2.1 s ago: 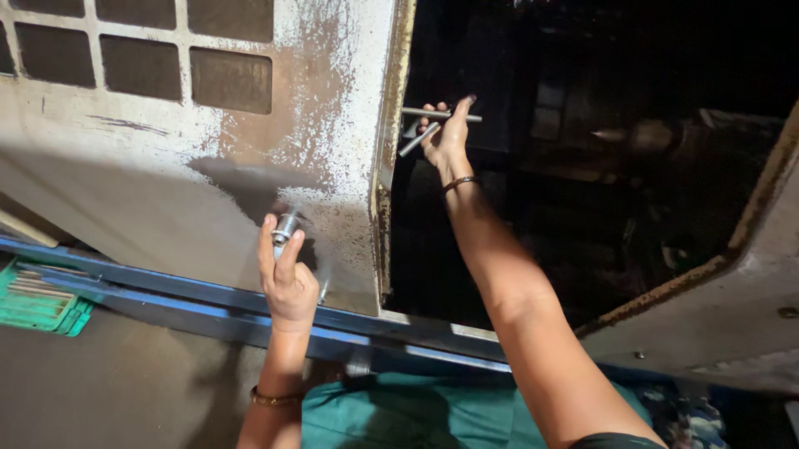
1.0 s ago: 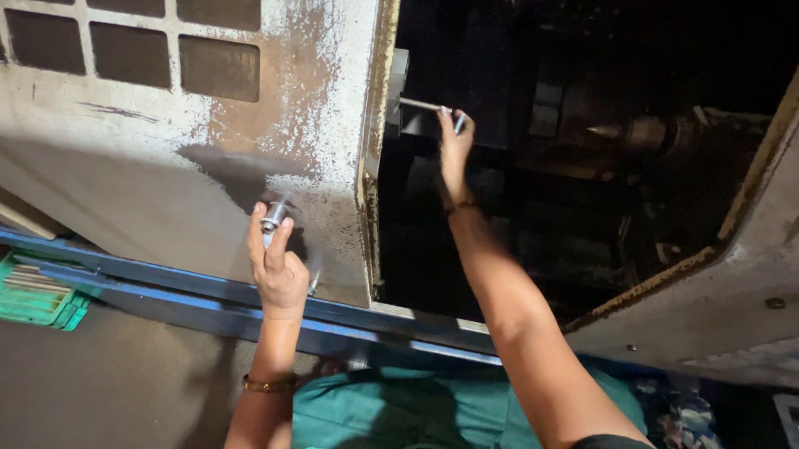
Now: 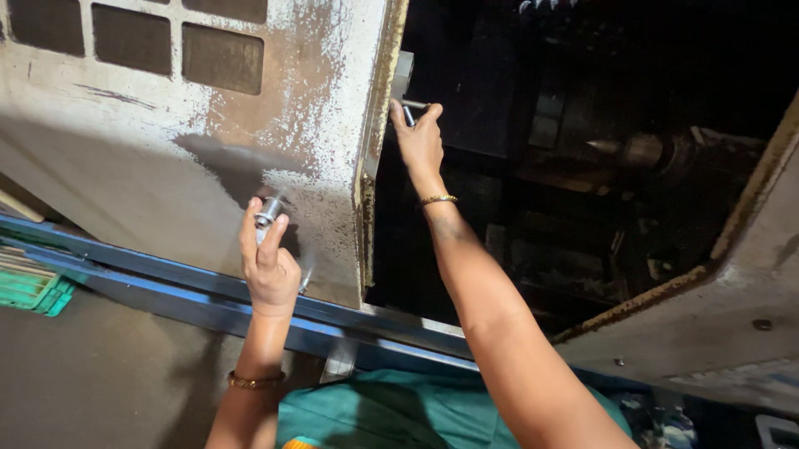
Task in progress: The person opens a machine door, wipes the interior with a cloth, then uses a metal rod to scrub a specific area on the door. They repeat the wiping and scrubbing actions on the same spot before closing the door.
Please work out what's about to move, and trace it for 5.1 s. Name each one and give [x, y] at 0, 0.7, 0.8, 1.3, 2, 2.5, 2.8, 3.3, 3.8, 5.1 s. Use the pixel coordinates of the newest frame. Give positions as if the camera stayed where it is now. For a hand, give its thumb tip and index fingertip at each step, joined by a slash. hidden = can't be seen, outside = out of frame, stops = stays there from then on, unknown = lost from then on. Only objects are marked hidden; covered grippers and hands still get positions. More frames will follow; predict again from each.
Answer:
sliding machine door with windows: [194, 125] [194, 125] [194, 125] [194, 125] [194, 125] [236, 132] [289, 124] [323, 147] [374, 160] [385, 175]
shiny machined steel rod: [408, 116] [408, 114] [407, 115] [408, 119] [416, 131] [593, 161] outside outside outside [553, 321]
left hand: [269, 238]/[280, 217] [270, 240]/[282, 218] [270, 238]/[279, 217] [274, 236]/[284, 217] [282, 232]/[292, 213] [296, 235]/[305, 206] [311, 243]/[322, 208] [377, 261]/[391, 237] [447, 275]/[468, 262] [471, 327]/[489, 319]
right hand: [390, 103]/[428, 110] [395, 100]/[428, 106] [395, 101]/[428, 107] [394, 104]/[431, 113] [398, 126]/[423, 126] [562, 167]/[571, 133] outside outside outside [594, 380]/[575, 336]

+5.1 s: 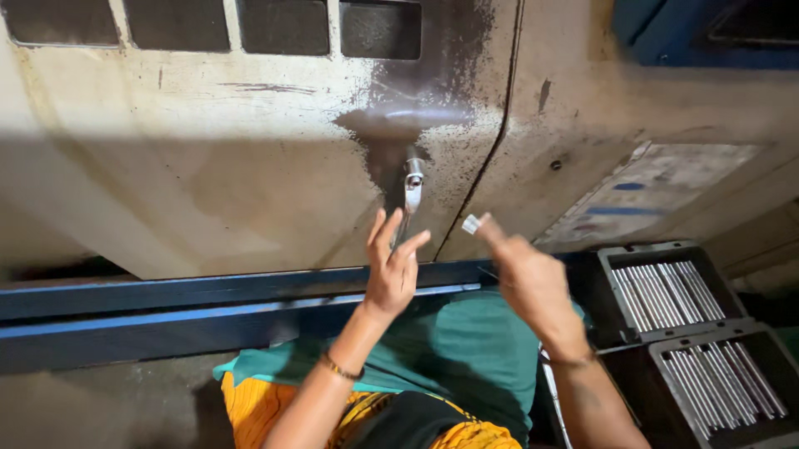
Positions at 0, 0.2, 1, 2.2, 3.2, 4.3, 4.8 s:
shiny machined steel rod: [473, 224] [462, 262] [456, 295] [485, 303] [585, 324] [631, 319] [578, 308]
left hand: [408, 251]/[424, 235] [424, 282]/[438, 268] [472, 307]/[458, 285] [492, 301]/[496, 294] [579, 338]/[593, 333] [578, 313]/[578, 313] [565, 288]/[570, 301]
right hand: [514, 261]/[493, 230] [476, 283]/[467, 251] [432, 295]/[430, 283] [472, 303]/[469, 291] [580, 337]/[586, 329] [599, 316]/[610, 310] [586, 321]/[583, 305]

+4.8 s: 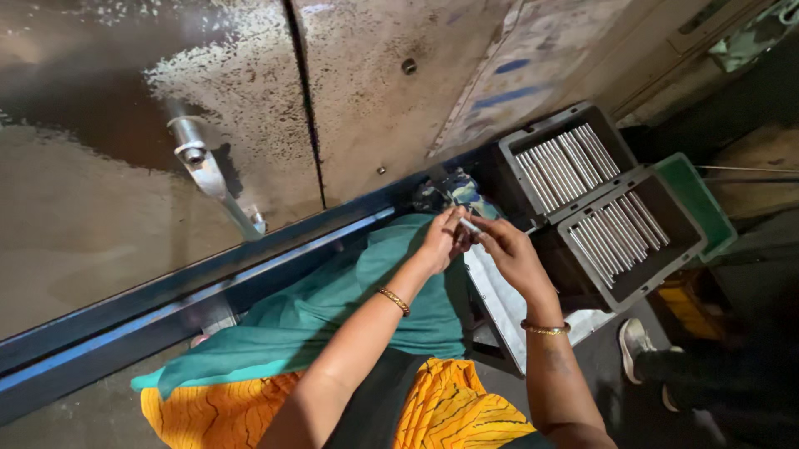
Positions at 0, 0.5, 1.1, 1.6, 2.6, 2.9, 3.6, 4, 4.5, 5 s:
shiny machined steel rod: [471, 227] [462, 233] [482, 238] [497, 228] [587, 154] [576, 164] [577, 162] hidden hidden hidden
left hand: [461, 206]/[468, 218] [462, 208]/[469, 221] [465, 209]/[471, 221] [476, 228]/[478, 217] [482, 247]/[492, 232] [484, 245]/[495, 231] [478, 242]/[488, 230] [484, 238]/[482, 208] stops
right hand: [479, 238]/[475, 223] [477, 241]/[476, 238] [486, 238]/[485, 239] [488, 238]/[490, 234] [576, 151]/[584, 142] [558, 166]/[570, 161] [563, 161]/[573, 164] [476, 190]/[491, 158] [446, 204]/[463, 195] [459, 188]/[463, 187]

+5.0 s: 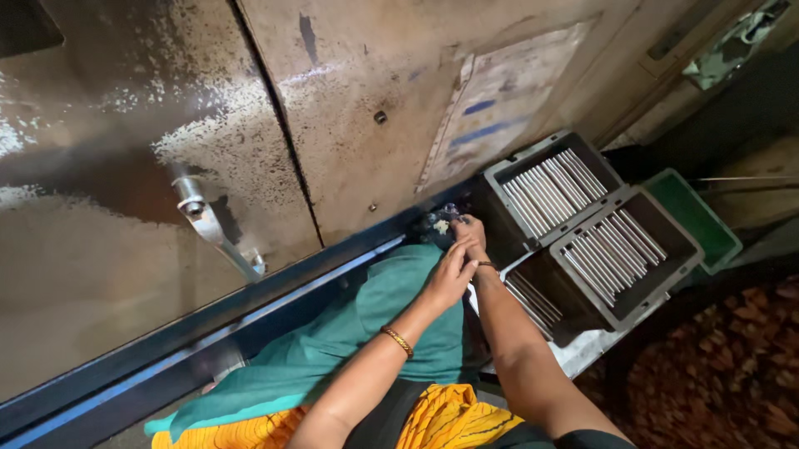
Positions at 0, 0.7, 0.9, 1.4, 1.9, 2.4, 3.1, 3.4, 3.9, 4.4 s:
dull steel rod: hidden hidden hidden [515, 292] [510, 295] [466, 254] [343, 283] [338, 296] [226, 240] [227, 249]
dark floral cloth: [441, 223] [446, 252] stops
left hand: [475, 262]/[474, 241] [481, 319]/[495, 303] [482, 317]/[494, 301] [486, 312]/[493, 299] [486, 309]/[493, 298] [446, 295]/[449, 259] [349, 336]/[356, 319] [344, 346]/[354, 329] [246, 221]/[185, 186] [250, 237]/[214, 210]
right hand: [450, 218]/[455, 217] [511, 288]/[509, 284] [513, 299]/[506, 282] [505, 317]/[502, 297] [512, 315]/[507, 307] [498, 230]/[504, 207] [340, 280]/[339, 237] [308, 283]/[305, 241] [188, 253]/[176, 212] [186, 263]/[181, 235]

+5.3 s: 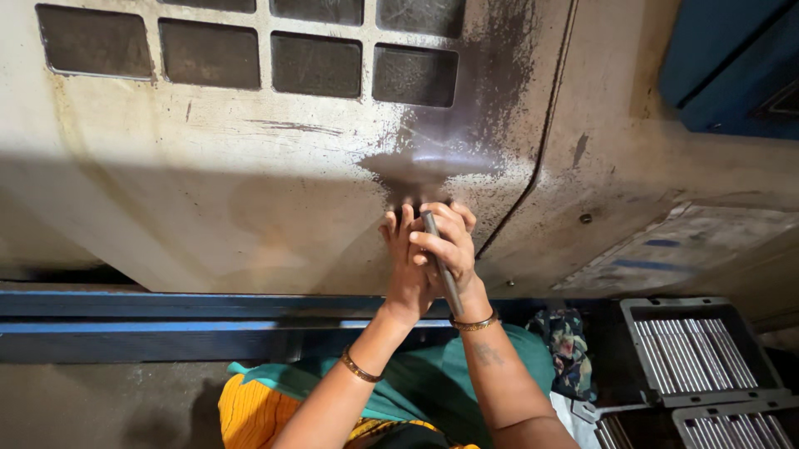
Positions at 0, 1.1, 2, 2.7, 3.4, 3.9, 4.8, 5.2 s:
dull steel rod: [442, 263] [442, 264] [442, 264] [442, 265] [442, 263] [442, 265] [427, 257] [428, 254]
left hand: [443, 257]/[421, 218] [443, 257]/[422, 218] [443, 260]/[422, 220] [445, 258]/[422, 218] [440, 257]/[417, 216] [442, 257]/[421, 218] [445, 239]/[428, 214] [444, 232]/[426, 201]
right hand: [411, 259]/[413, 235] [410, 260]/[412, 236] [411, 260]/[413, 235] [410, 260]/[411, 236] [410, 259]/[412, 235] [410, 259]/[412, 237] [398, 243]/[401, 227] [400, 233]/[399, 221]

